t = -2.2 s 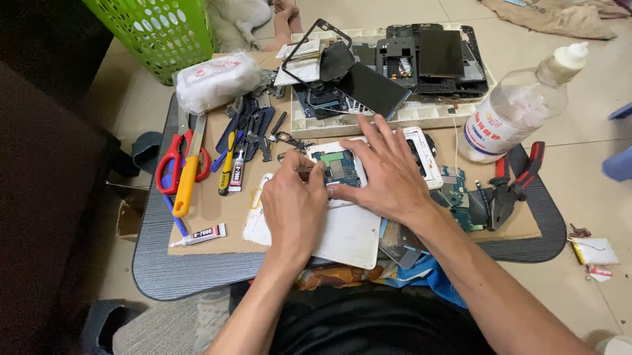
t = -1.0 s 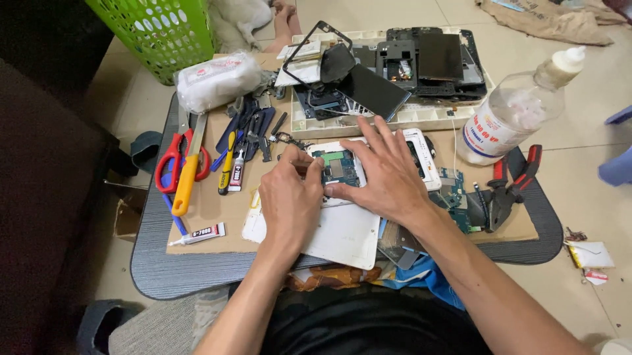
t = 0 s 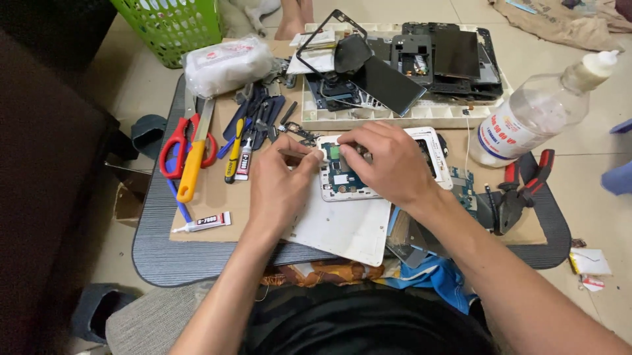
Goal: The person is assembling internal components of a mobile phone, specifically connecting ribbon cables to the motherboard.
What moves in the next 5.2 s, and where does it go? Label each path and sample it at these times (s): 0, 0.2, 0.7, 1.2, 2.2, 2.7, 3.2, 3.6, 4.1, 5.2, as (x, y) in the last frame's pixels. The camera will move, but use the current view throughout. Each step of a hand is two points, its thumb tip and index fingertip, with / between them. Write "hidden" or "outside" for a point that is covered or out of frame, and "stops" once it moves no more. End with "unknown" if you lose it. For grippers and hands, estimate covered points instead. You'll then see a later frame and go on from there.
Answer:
left hand: (319, 156)/(312, 158) (319, 157)/(315, 160) (314, 160)/(314, 165) (307, 151)/(303, 156) (316, 149)/(312, 154) (320, 155)/(315, 162) (314, 154)/(311, 159) (314, 156)/(311, 162) (316, 158)/(310, 162) (310, 155)/(308, 160)
right hand: (341, 144)/(337, 141) (333, 146)/(333, 141) (328, 140)/(327, 134) (329, 141)/(326, 134) (326, 146)/(327, 134) stops

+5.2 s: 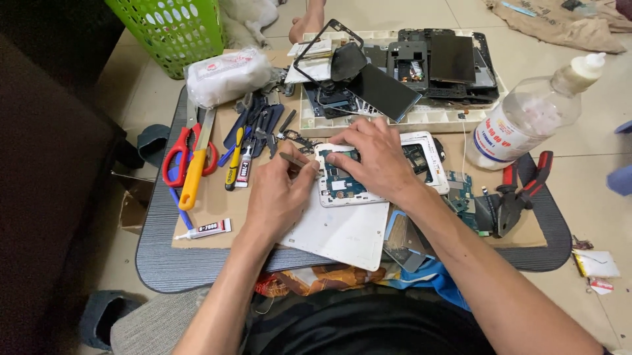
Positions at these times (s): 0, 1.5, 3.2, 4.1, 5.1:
metal tweezers: (294, 161) (294, 160) (292, 141) (291, 141) (306, 154)
left hand: (311, 164)/(310, 169) (313, 162)/(309, 163) (311, 145)/(306, 147) (310, 147)/(305, 149) (320, 154)/(317, 158)

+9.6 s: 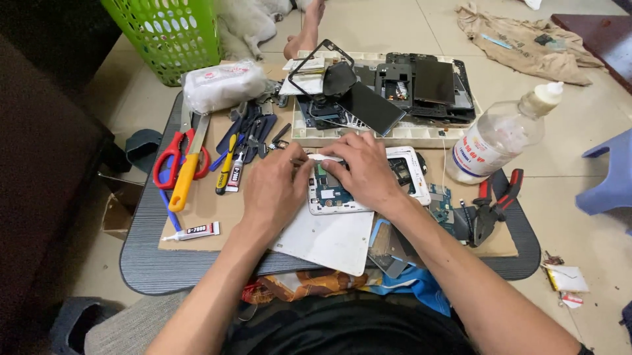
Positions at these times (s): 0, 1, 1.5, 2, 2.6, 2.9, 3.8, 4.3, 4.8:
metal tweezers: (299, 163) (294, 163) (296, 166) (299, 164) (296, 166) (292, 162) (286, 159) stops
left hand: (311, 169)/(305, 169) (304, 161)/(300, 165) (307, 164)/(302, 168) (312, 164)/(305, 168) (307, 163)/(304, 168) stops

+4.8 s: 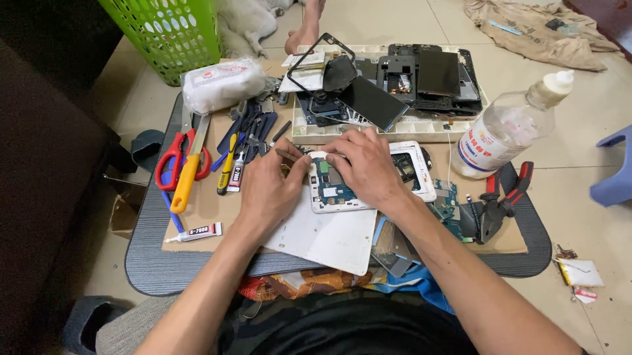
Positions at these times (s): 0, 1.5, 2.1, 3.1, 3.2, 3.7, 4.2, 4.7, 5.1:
left hand: (306, 160)/(303, 162) (314, 162)/(311, 161) (319, 160)/(315, 159) (315, 159)/(311, 158) (315, 160)/(312, 158) (317, 162)/(316, 162) (310, 159)/(306, 159) (313, 161)/(309, 162) (315, 162)/(311, 164)
right hand: (328, 156)/(324, 153) (333, 152)/(324, 152) (333, 154)/(325, 153) (323, 167)/(324, 161) (323, 168)/(324, 161) (320, 171)/(323, 164) (332, 154)/(326, 145) (331, 160)/(326, 147) (331, 160)/(326, 147)

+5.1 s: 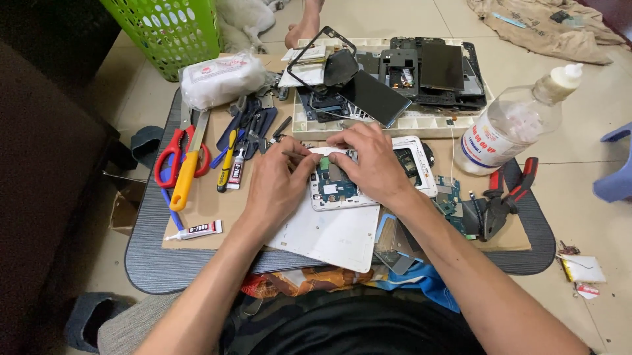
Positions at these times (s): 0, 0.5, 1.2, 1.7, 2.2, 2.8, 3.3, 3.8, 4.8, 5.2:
left hand: (317, 158)/(312, 160) (310, 154)/(307, 155) (316, 159)/(312, 161) (314, 155)/(312, 158) (306, 151)/(304, 154) (317, 157)/(314, 161) stops

